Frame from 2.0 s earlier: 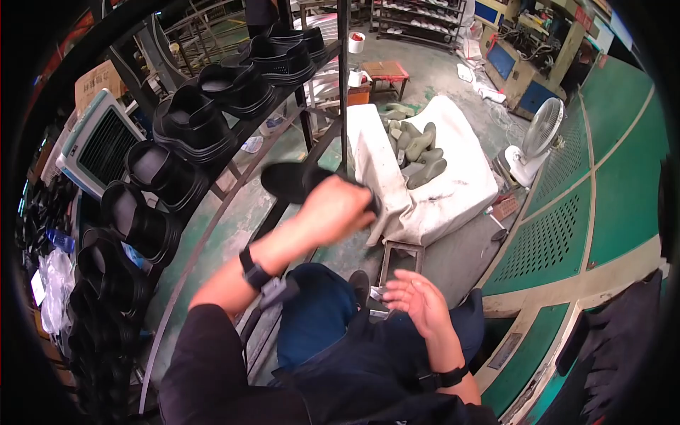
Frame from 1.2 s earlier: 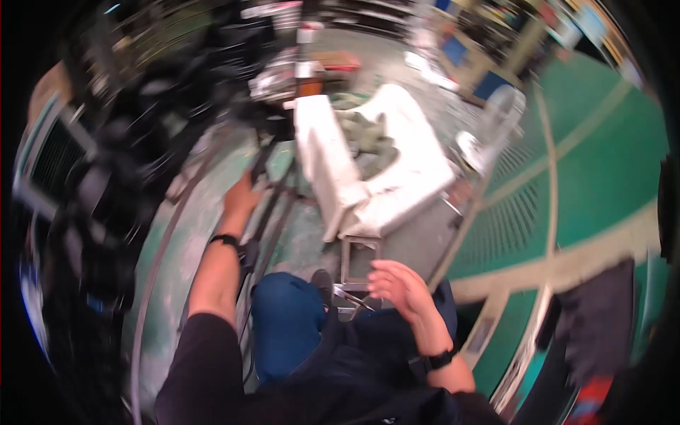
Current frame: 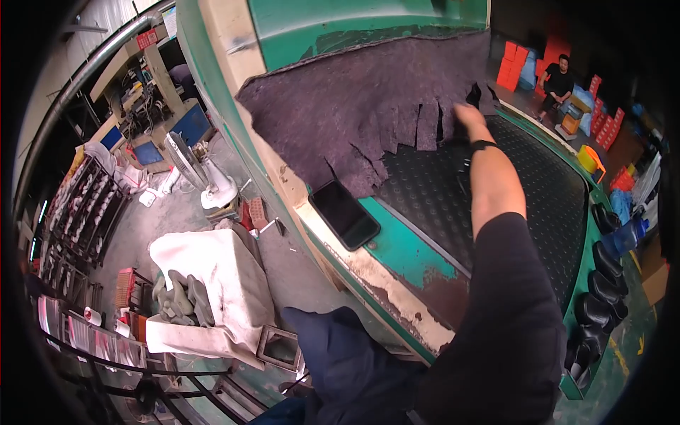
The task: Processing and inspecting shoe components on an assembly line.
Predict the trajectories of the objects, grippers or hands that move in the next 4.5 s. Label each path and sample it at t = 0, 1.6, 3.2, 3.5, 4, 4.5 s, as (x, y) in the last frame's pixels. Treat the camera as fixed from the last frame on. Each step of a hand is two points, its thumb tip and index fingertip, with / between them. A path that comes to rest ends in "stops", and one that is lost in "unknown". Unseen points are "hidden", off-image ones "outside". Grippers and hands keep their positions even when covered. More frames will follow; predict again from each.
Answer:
black slip-on shoe: hidden outside (307, 412) (303, 411) (301, 412) outside
olive green shoe last: hidden (255, 335) hidden hidden hidden (156, 339)
left hand: outside outside/(254, 373) (267, 401)/(281, 392) outside/(307, 406) outside outside
right hand: (455, 106)/(462, 105) (366, 266)/(274, 210) (251, 380)/(260, 393) (245, 368)/(251, 386) (273, 371)/(279, 381) (190, 348)/(192, 362)

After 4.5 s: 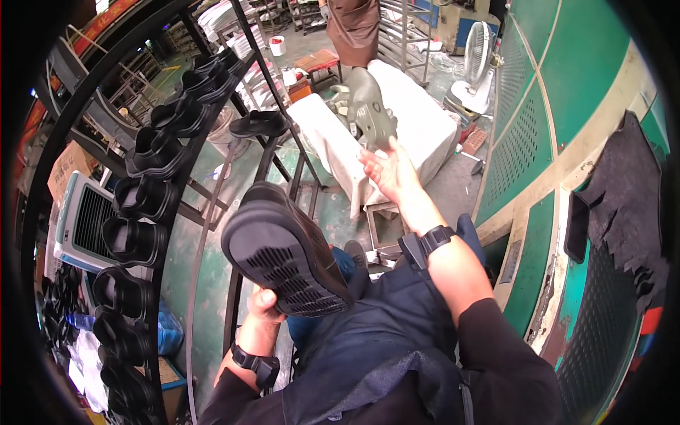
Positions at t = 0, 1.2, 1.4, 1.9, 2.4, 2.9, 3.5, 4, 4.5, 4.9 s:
black slip-on shoe: (285, 253) (247, 138) stops
left hand: (270, 296)/(285, 236) (308, 199)/(303, 182) (316, 225)/(317, 208) (315, 158)/(303, 134) (301, 143)/(285, 129) (302, 157)/(300, 149) (244, 230)/(234, 207) (250, 230)/(239, 215) stops
right hand: (387, 145)/(366, 152) (389, 234)/(377, 236) (386, 218)/(373, 220) (465, 198)/(452, 199) (598, 235)/(585, 228) (559, 238)/(543, 233) (480, 271)/(475, 258) (485, 271)/(481, 258) stops

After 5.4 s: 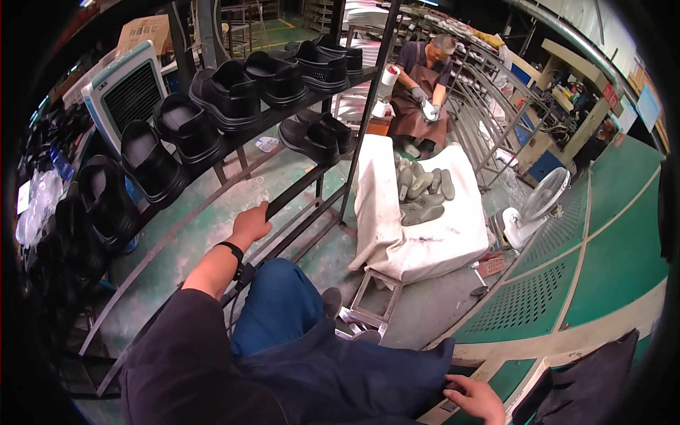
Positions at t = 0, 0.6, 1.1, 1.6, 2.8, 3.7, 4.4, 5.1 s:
right hand: (445, 395)/(450, 378) (450, 390)/(476, 350) (446, 395)/(476, 348) (433, 408)/(440, 383) (438, 401)/(446, 376) (438, 401)/(445, 377) unknown

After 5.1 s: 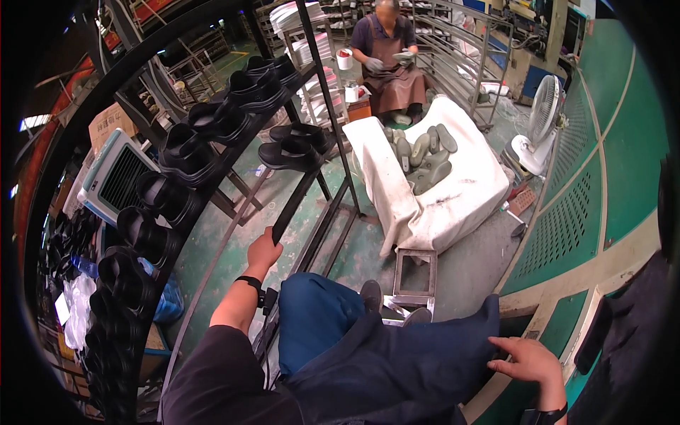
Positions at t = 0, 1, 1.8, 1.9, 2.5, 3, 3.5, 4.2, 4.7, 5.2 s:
left hand: (277, 245)/(272, 230) (273, 240)/(264, 224) (272, 238)/(261, 224) (273, 237)/(260, 223) (265, 237)/(256, 224) (278, 247)/(273, 234) (279, 245)/(271, 232) (265, 236)/(259, 222) (268, 235)/(261, 220) (275, 245)/(267, 230)

